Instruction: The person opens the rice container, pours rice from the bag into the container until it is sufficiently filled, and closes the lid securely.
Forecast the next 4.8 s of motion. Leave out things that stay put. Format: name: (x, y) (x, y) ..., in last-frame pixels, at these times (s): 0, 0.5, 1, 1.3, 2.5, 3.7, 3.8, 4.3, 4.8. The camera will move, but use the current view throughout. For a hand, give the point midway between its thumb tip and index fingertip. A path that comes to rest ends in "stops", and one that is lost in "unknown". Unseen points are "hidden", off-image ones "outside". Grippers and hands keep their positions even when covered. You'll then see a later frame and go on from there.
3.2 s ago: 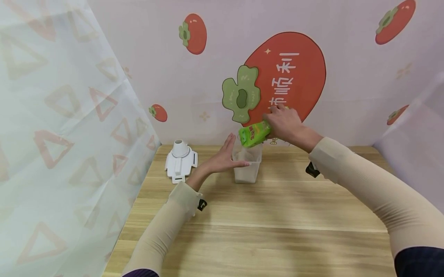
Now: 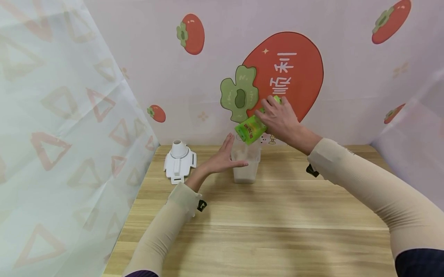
green rice bag: (257, 125) (257, 125) (258, 125) (260, 125) (266, 130) (288, 133) (290, 135) (293, 143) (292, 150)
right hand: (262, 121) (262, 121) (262, 122) (264, 124) (266, 131) (289, 135) (292, 137) (297, 145) (296, 152)

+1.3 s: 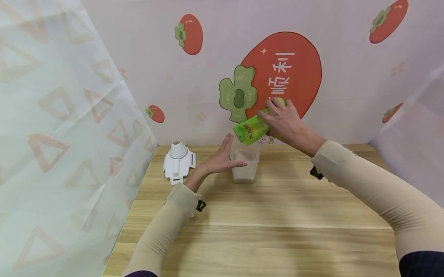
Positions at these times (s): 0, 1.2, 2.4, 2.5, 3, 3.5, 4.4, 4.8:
green rice bag: (259, 125) (264, 129) (285, 133) (287, 134) (290, 143) (289, 149) (285, 154) (285, 153)
right hand: (262, 123) (265, 131) (288, 135) (291, 137) (296, 144) (295, 151) (291, 155) (292, 155)

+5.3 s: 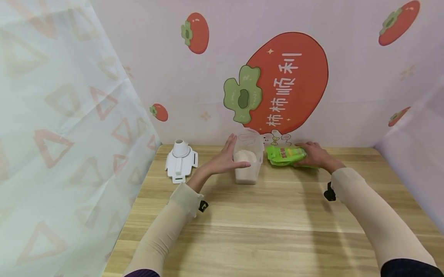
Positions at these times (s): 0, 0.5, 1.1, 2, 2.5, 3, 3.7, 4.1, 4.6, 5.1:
right hand: (297, 156) (298, 155) (297, 152) (283, 153) (275, 156) (270, 158) (262, 160) (261, 159) (257, 157) (256, 157)

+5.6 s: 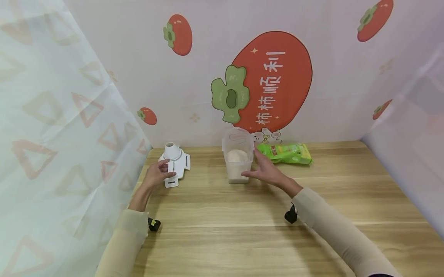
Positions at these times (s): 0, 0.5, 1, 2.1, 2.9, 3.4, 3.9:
white container lid with spout: (175, 163) (175, 163) (175, 163) (180, 155) (191, 143) (198, 138) (209, 134)
left hand: (172, 167) (172, 167) (174, 167) (180, 158) (189, 147) (196, 142) (207, 138)

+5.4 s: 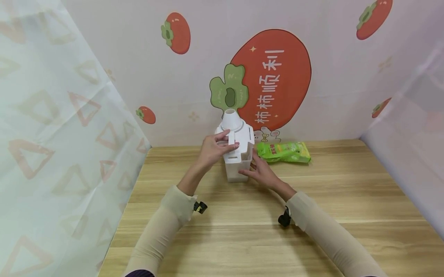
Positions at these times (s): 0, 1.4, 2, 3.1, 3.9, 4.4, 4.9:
left hand: (234, 137) (240, 143) stops

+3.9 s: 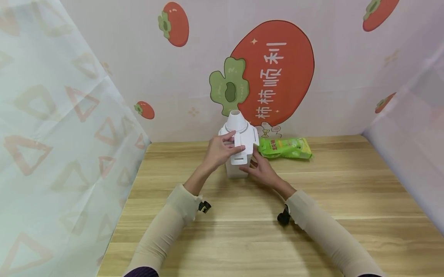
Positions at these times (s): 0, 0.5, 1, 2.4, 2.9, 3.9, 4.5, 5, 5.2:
left hand: (240, 140) (241, 140) (241, 141) (224, 134) (229, 137) stops
right hand: (243, 154) (243, 154) (243, 154) (260, 145) (259, 138) (253, 139) stops

